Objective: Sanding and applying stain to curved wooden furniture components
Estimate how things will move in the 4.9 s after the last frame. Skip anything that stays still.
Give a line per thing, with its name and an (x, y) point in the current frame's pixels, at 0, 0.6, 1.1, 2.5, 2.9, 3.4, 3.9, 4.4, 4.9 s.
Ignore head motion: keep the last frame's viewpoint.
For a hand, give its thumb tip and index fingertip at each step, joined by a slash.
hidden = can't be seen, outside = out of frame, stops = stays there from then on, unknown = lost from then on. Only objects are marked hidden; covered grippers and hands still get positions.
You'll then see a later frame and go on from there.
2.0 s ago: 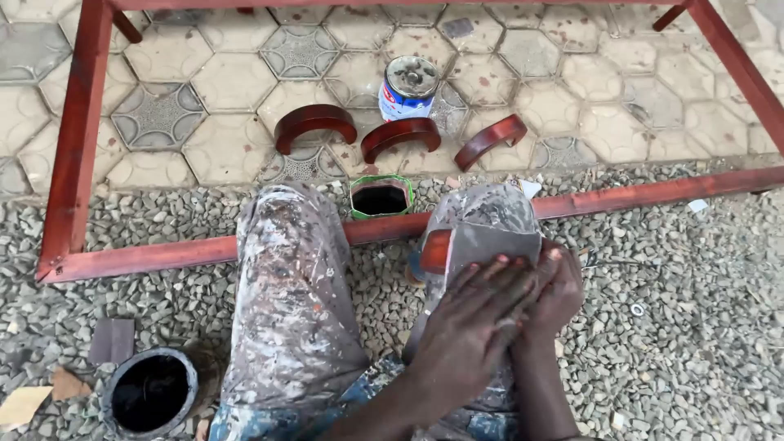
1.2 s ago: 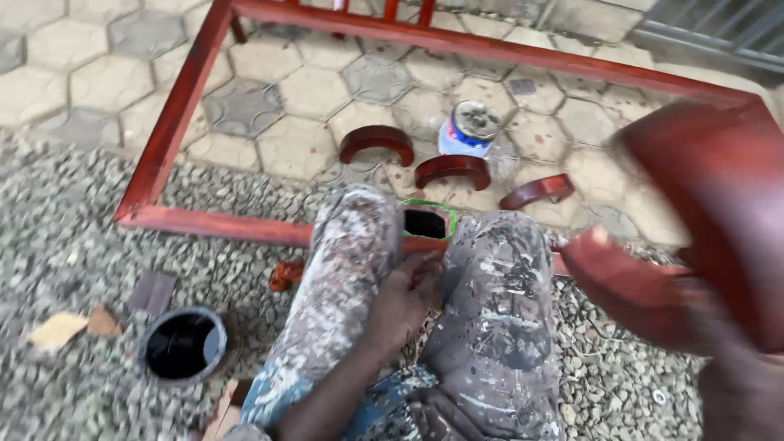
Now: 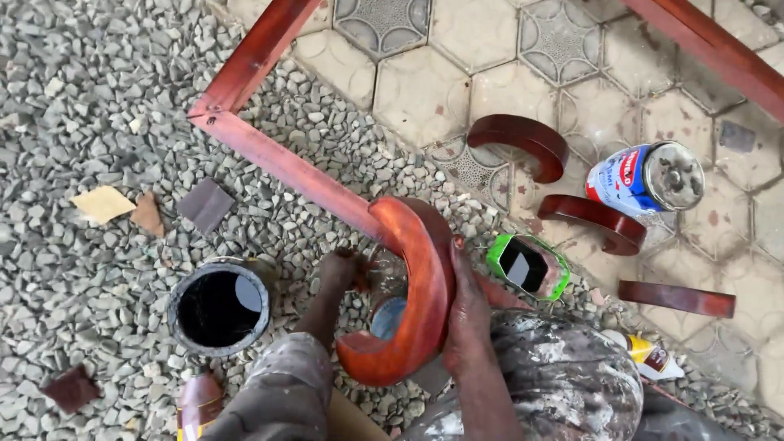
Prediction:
curved red-stained wooden piece: (423, 288) (377, 351) (368, 343) (451, 291) (492, 408) (459, 351) (464, 314) (482, 345) (465, 372)
orange staining rag: (360, 272) (229, 329) hidden outside outside (410, 318) outside outside (409, 242)
left hand: (355, 259)/(355, 264) (233, 317)/(233, 311) (232, 294)/(233, 299) (444, 438)/(443, 409) outside/(464, 422) (437, 318)/(434, 298) (467, 422)/(493, 416) outside (423, 231)/(418, 218)
right hand: (458, 250)/(437, 252) (378, 284)/(369, 295) (372, 281)/(365, 299) (538, 309)/(474, 286) (583, 371)/(502, 325) (532, 316)/(489, 280) (515, 296)/(469, 281) (549, 300)/(493, 280) (542, 322)/(480, 301)

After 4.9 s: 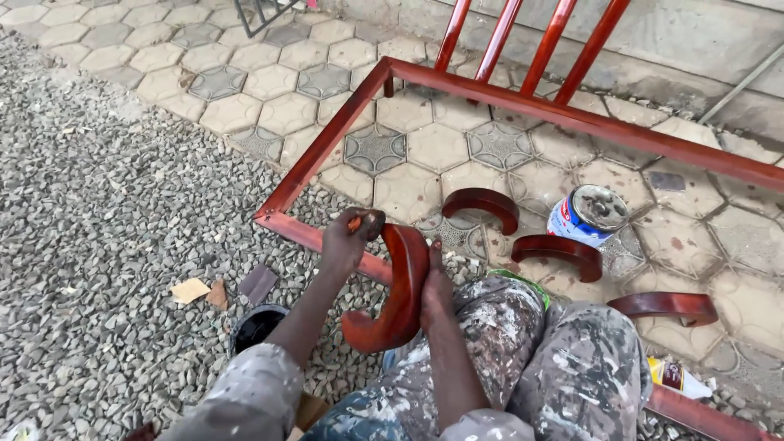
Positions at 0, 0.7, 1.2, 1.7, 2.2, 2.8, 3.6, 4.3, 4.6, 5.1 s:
curved red-stained wooden piece: (405, 292) (382, 255) (387, 268) (398, 257) (400, 262) (406, 274) (408, 273) (406, 273) (408, 272) (403, 259)
orange staining rag: (364, 223) (332, 242) (360, 233) (324, 283) (348, 220) (333, 222) (344, 218) (344, 220) (330, 246) (342, 289)
left hand: (371, 216)/(368, 211) (345, 237)/(360, 226) (376, 235)/(371, 228) (331, 260)/(337, 262) (370, 226)/(368, 218) (335, 214)/(335, 214) (355, 209)/(351, 208) (352, 223)/(347, 217) (341, 256)/(336, 236) (318, 267)/(333, 278)
right hand: (426, 230)/(414, 254) (426, 241)/(412, 255) (425, 244)/(397, 257) (443, 238)/(421, 249) (449, 235)/(423, 251) (456, 233)/(418, 256) (456, 229)/(414, 249) (450, 222)/(418, 244) (462, 234)/(416, 235) (430, 243)/(417, 243)

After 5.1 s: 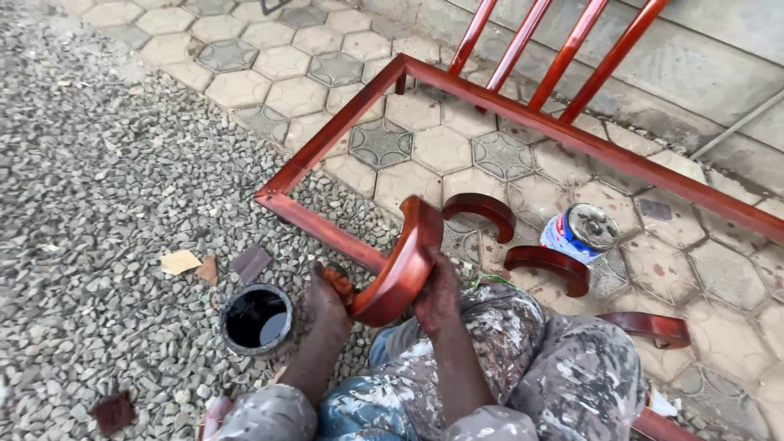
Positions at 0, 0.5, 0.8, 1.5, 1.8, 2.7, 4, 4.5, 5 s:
curved red-stained wooden piece: (407, 263) (408, 245) (384, 264) (359, 285) (358, 269) (370, 247) (403, 253) (407, 269) (386, 271)
orange staining rag: (339, 285) (344, 225) (376, 251) (332, 251) (322, 205) (354, 268) (364, 197) (300, 210) (252, 324)
left hand: (319, 261)/(332, 274) (344, 210)/(340, 206) (377, 254)/(383, 242) (333, 265)/(338, 259) (339, 211)/(333, 199) (359, 275)/(360, 263) (378, 210)/(375, 202) (311, 209)/(310, 214) (253, 326)/(252, 322)
right hand: (436, 251)/(421, 249) (395, 255)/(405, 249) (357, 292)/(385, 263) (367, 304)/(367, 272) (369, 305)/(377, 270) (365, 301)/(381, 270) (383, 282)/(396, 265) (410, 268)/(415, 267) (399, 261)/(398, 260)

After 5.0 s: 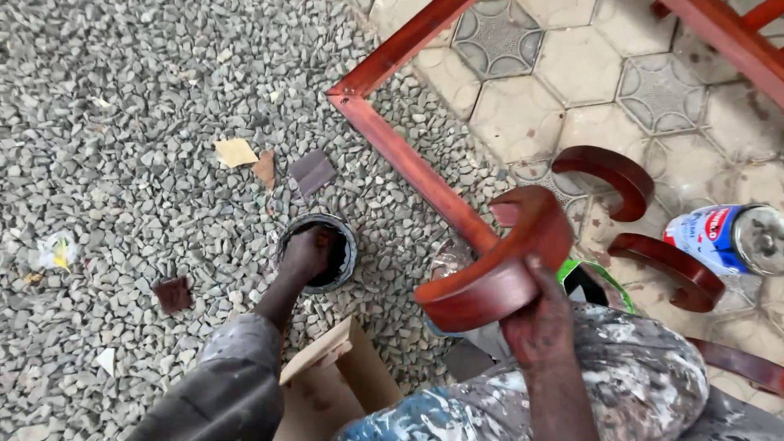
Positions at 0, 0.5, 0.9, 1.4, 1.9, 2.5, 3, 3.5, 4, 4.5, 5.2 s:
curved red-stained wooden piece: (508, 263) (488, 263) (483, 257) (449, 275) (446, 283) (489, 287) (496, 281) (508, 260) (486, 285) (468, 296) (507, 272)
orange staining rag: (325, 240) (337, 242) (353, 244) (431, 282) (405, 237) (436, 218) (444, 212) (501, 358) (451, 234) (371, 221) (380, 275)
left hand: (325, 244)/(324, 237) (341, 257)/(336, 261) (353, 220)/(354, 228) (428, 292)/(442, 281) (405, 250)/(415, 238) (456, 228)/(455, 219) (462, 213)/(454, 203) (499, 350)/(514, 327) (455, 251)/(459, 238) (377, 203)/(369, 200) (384, 259)/(367, 245)
right hand: (535, 262)/(526, 251) (531, 235)/(505, 235) (479, 285)/(494, 248) (438, 330)/(464, 260) (441, 331)/(471, 253) (548, 271)/(511, 264) (556, 265)/(514, 261) (571, 270)/(523, 276) (537, 277)/(516, 259) (533, 285)/(512, 269) (504, 305)/(516, 270)

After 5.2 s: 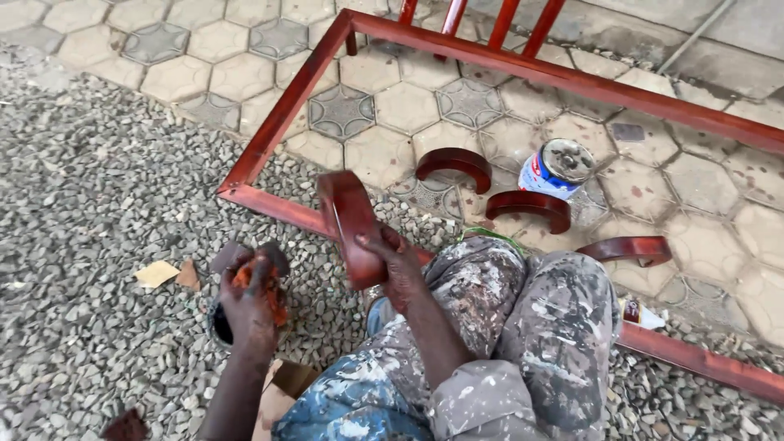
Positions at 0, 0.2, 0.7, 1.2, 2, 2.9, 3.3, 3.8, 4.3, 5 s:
curved red-stained wooden piece: (353, 228) (332, 223) (345, 240) (337, 257) (345, 258) (377, 242) (386, 231) (386, 220) (375, 198) (341, 244)
orange staining rag: (265, 277) (268, 284) (311, 271) (314, 241) (298, 240) (370, 244) (381, 251) (286, 212) (402, 262) (228, 302)
left hand: (259, 261)/(244, 260) (255, 253)/(255, 248) (338, 269)/(330, 248) (318, 249)/(324, 239) (311, 241)/(312, 232) (366, 263)/(386, 241) (383, 269)/(384, 245) (305, 206)/(310, 204) (402, 272)/(409, 249) (250, 294)/(236, 297)
right hand: (357, 248)/(366, 227) (347, 265)/(357, 226) (389, 231)/(382, 259) (392, 246)/(377, 257) (412, 233)/(388, 255) (460, 218)/(421, 230) (461, 218)/(430, 222) (454, 223)/(433, 233) (447, 212)/(413, 213) (352, 210)/(371, 233)

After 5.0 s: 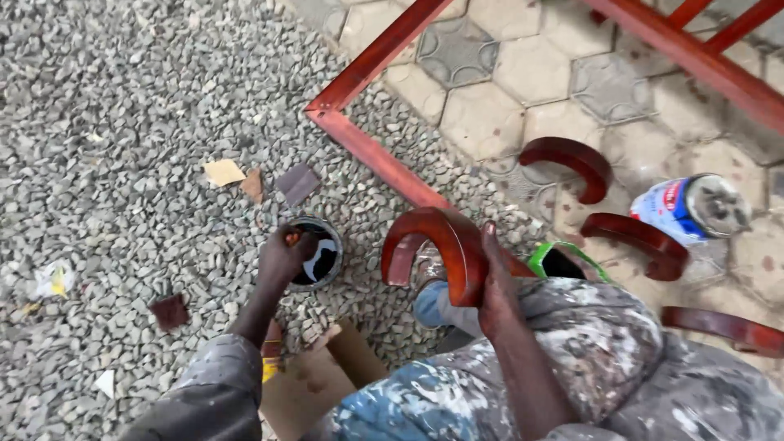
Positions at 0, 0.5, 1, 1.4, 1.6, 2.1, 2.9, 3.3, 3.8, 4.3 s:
curved red-stained wooden piece: (447, 243) (460, 212) (460, 212) (492, 204) (506, 210) (525, 226) (501, 213) (570, 228) (572, 243) (555, 250)
orange staining rag: (295, 239) (315, 258) (336, 279) (425, 297) (448, 317) (466, 299) (369, 263) (403, 228) (424, 248) (439, 248)
left hand: (318, 239)/(302, 236) (312, 258)/(304, 265) (335, 254)/(343, 269) (432, 267)/(450, 256) (471, 283)/(477, 259) (499, 275)/(496, 253) (377, 224)/(393, 236) (412, 213)/(399, 201) (434, 230)/(435, 233) (455, 248)/(450, 234)
right hand: (485, 217)/(478, 236) (510, 200)/(501, 217) (520, 207)/(500, 227) (568, 245)/(528, 222) (565, 244)/(528, 226) (621, 279)/(535, 224) (634, 285)/(551, 224) (698, 303)/(616, 236) (703, 325)/(636, 241) (646, 291)/(590, 243)

